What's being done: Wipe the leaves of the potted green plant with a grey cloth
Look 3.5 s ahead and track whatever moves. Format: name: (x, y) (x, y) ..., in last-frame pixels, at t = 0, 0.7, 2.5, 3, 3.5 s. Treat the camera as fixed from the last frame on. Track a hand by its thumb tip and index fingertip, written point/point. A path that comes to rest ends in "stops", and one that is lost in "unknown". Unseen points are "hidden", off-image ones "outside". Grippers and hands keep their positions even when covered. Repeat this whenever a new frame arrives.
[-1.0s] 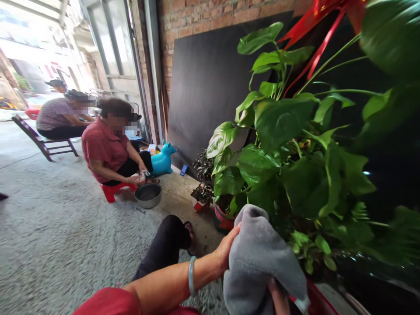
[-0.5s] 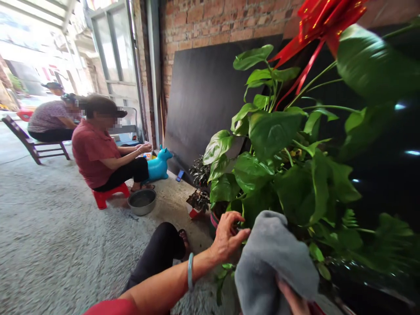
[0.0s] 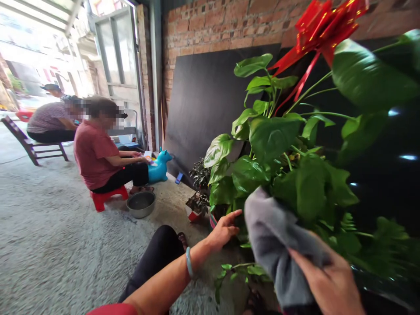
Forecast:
grey cloth: (281, 243) (253, 239) (239, 241) (290, 237) (283, 193)
right hand: (284, 236)/(285, 231) (264, 233)/(268, 229) (244, 234)/(243, 231) (295, 240)/(297, 237) (269, 197)/(276, 196)

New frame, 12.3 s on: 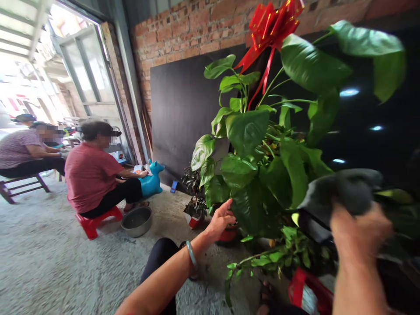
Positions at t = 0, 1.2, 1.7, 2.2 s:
grey cloth: (338, 197) (279, 198) (278, 204) (274, 212)
left hand: (236, 221)/(233, 200) (234, 185)/(229, 187) (232, 189)/(224, 196) (211, 191)/(208, 193)
right hand: (315, 199)/(318, 203) (277, 195)/(285, 200) (276, 204)/(281, 206) (273, 209)/(279, 213)

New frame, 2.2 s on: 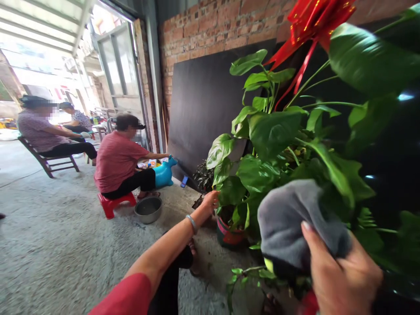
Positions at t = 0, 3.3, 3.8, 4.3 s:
grey cloth: (297, 225) (258, 295) (264, 246) (263, 241)
left hand: (224, 191)/(220, 192) (241, 281)/(251, 289) (259, 238)/(253, 236) (270, 250)/(250, 232)

